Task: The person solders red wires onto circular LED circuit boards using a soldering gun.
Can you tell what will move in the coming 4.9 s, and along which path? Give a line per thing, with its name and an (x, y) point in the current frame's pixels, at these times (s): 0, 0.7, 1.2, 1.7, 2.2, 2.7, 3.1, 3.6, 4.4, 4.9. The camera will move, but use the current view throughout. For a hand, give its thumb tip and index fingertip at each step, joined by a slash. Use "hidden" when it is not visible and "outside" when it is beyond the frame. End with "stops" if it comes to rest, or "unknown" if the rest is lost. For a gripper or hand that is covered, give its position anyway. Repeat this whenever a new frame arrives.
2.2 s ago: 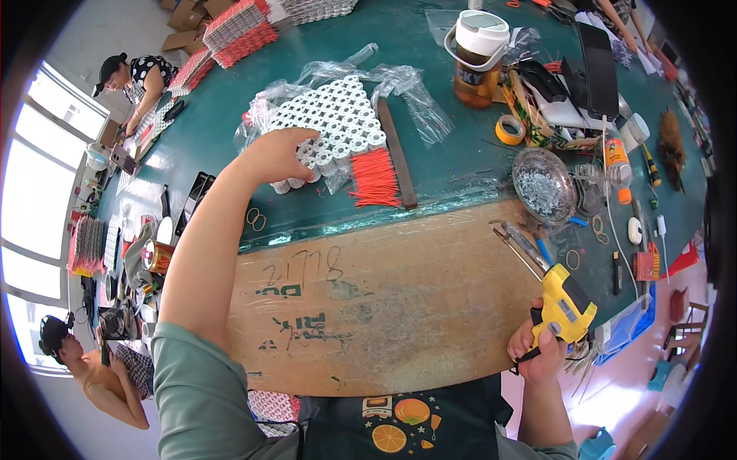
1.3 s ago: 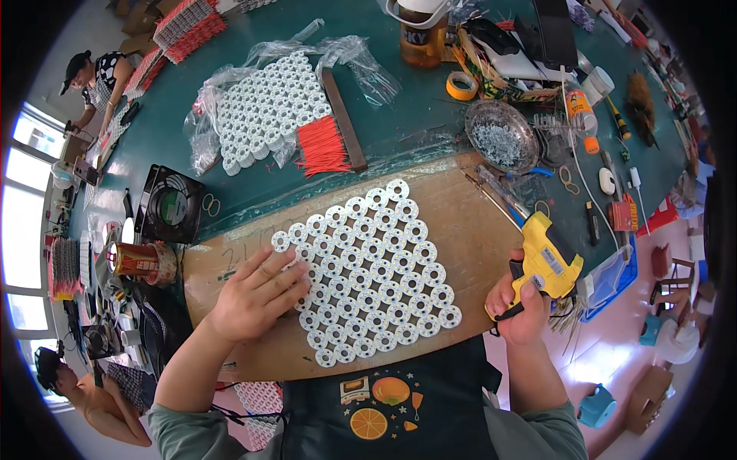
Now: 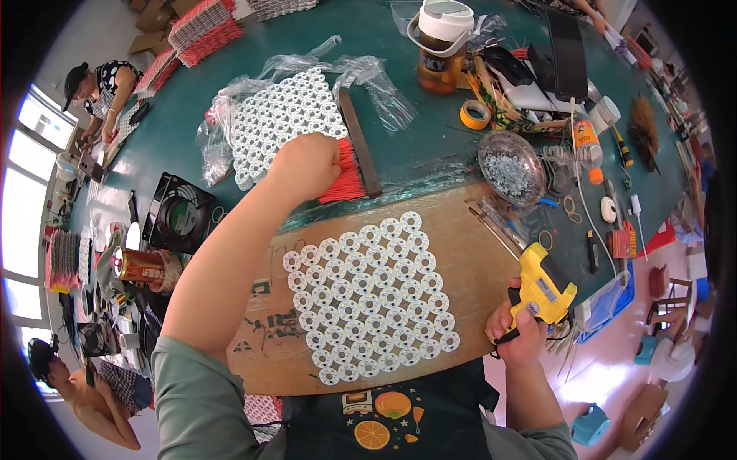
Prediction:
yellow soldering gun: (541, 281) (539, 281) (540, 280) (495, 290) (407, 302) (403, 296) (401, 295) (417, 294) (418, 303) (417, 302)
small bunch of red wires: hidden (336, 156) (321, 224) (294, 259) (295, 264) (299, 264) (299, 264) (298, 266) (304, 272) (304, 272)
left hand: (332, 167)/(325, 163) (336, 156)/(330, 151) (313, 229)/(316, 219) (287, 273)/(290, 256) (286, 278)/(288, 261) (289, 280)/(289, 265) (290, 282)/(290, 265) (286, 279)/(287, 262) (292, 288)/(295, 269) (292, 288)/(295, 267)
right hand: (521, 312)/(510, 279) (521, 312)/(508, 279) (516, 313)/(507, 279) (478, 343)/(471, 286) (390, 353)/(389, 328) (381, 348)/(391, 311) (381, 346)/(389, 310) (390, 354)/(395, 303) (392, 355)/(399, 320) (391, 355)/(396, 314)

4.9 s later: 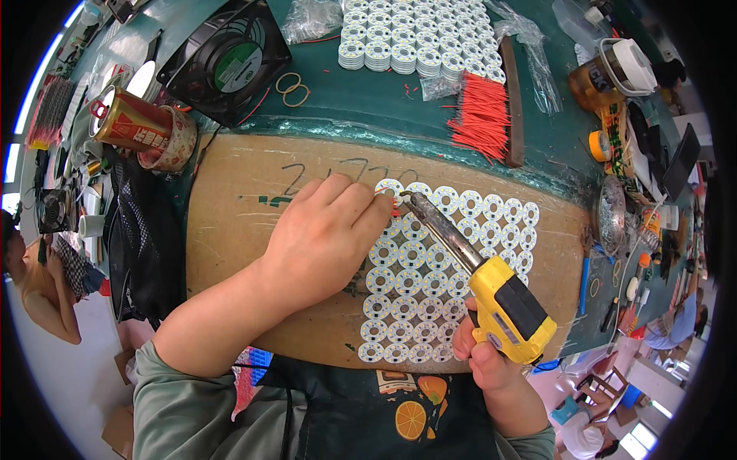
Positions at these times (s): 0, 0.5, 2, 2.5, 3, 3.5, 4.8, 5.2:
yellow soldering gun: (504, 301) (509, 297) (504, 326) (497, 329) (497, 327) (495, 326) (486, 343) (486, 342)
small bunch of red wires: (393, 213) (390, 225) (389, 245) (392, 246) (392, 248) (391, 247) (380, 263) (380, 264)
left hand: (363, 225)/(386, 201) (355, 235)/(376, 206) (358, 248)/(377, 223) (359, 254)/(381, 233) (361, 255)/(381, 237) (368, 256)/(382, 235) (350, 262)/(370, 251) (351, 265)/(370, 251)
right hand: (462, 351)/(465, 300) (466, 353)/(468, 294) (463, 381)/(466, 319) (451, 382)/(458, 330) (453, 380)/(458, 331) (449, 376)/(456, 332) (446, 386)/(450, 375) (446, 384)/(449, 370)

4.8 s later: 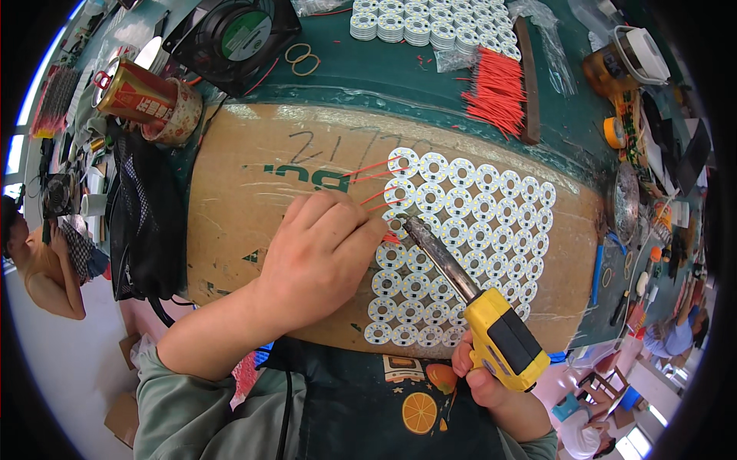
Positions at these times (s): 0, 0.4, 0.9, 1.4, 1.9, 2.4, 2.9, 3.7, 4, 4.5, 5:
yellow soldering gun: (499, 329) (498, 328) (508, 336) (507, 342) (502, 342) (508, 344) (496, 357) (494, 354) (495, 357) (507, 358) (500, 363)
small bunch of red wires: (390, 238) (391, 239) (394, 248) (399, 255) (398, 255) (400, 255) (384, 271) (386, 268) (387, 269) (390, 273) (387, 278)
left hand: (359, 237)/(381, 224) (360, 240)/(381, 224) (358, 242)/(386, 226) (371, 266)/(390, 233) (369, 267)/(387, 236) (364, 261)/(392, 237) (351, 275)/(377, 253) (353, 277)/(376, 253) (353, 277)/(376, 253) (349, 284)/(377, 259) (362, 292)/(384, 266)
right hand: (456, 373)/(460, 362) (455, 371)/(459, 357) (466, 379)/(468, 364) (470, 383)/(468, 369) (459, 382)/(463, 372) (467, 386)/(467, 371) (458, 402)/(456, 381) (453, 395)/(461, 384) (455, 396)/(460, 384) (467, 400)/(468, 376) (465, 400)/(466, 386)

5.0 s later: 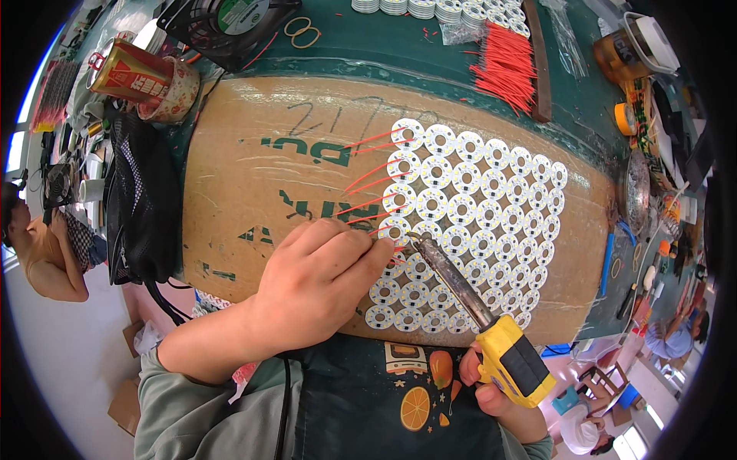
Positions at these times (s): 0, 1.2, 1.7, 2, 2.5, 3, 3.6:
small bunch of red wires: (390, 258) (396, 257) (384, 273) (385, 274) (386, 273) (386, 271) (387, 287)
left hand: (363, 273)/(386, 245) (362, 265)/(388, 245) (353, 282)/(376, 261) (351, 287)/(375, 262) (354, 289)/(379, 263) (352, 287)/(378, 263) (358, 296)/(383, 273)

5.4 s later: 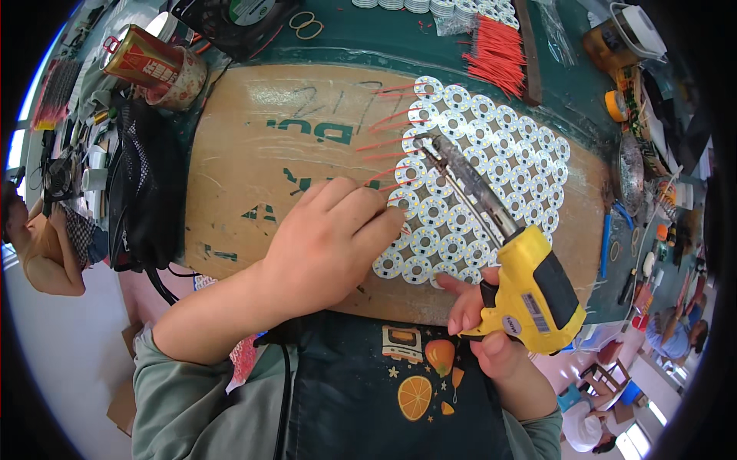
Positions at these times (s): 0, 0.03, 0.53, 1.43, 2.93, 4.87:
yellow soldering gun: (534, 276) (536, 274) (522, 296) (506, 333) (509, 341) (501, 349)
small bunch of red wires: (402, 229) (400, 229) (387, 260) (392, 246) (394, 258) (379, 276)
left hand: (371, 239)/(396, 217) (371, 237)/(396, 215) (361, 260)/(391, 238) (359, 255)/(384, 234) (372, 260)/(395, 245) (356, 274)/(378, 259)
right hand: (489, 353)/(478, 259) (494, 347)/(481, 255) (480, 365)/(472, 275) (464, 372)/(469, 368) (474, 377)/(478, 373) (465, 390)/(472, 376)

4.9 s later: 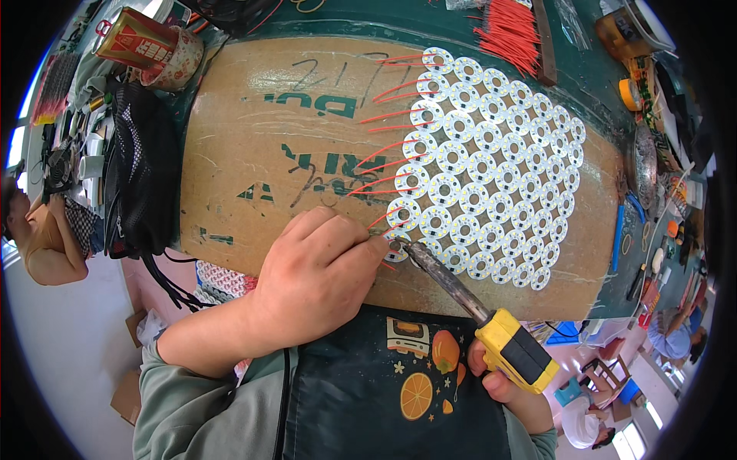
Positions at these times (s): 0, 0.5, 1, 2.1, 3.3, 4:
yellow soldering gun: (509, 342) (519, 347) (511, 349) (529, 346) (514, 348) (585, 309)
small bunch of red wires: (383, 261) (388, 274) (387, 275) (411, 258) (412, 253) (413, 250)
left hand: (359, 259)/(383, 243) (359, 268)/(387, 250) (358, 274)/(388, 258) (382, 269)/(412, 254) (379, 268)/(412, 253) (395, 237)/(412, 217)
right hand: (471, 384)/(478, 369) (481, 384)/(483, 375) (473, 386)/(481, 377) (497, 386)/(486, 359) (475, 382)/(484, 376) (549, 362)/(545, 279)

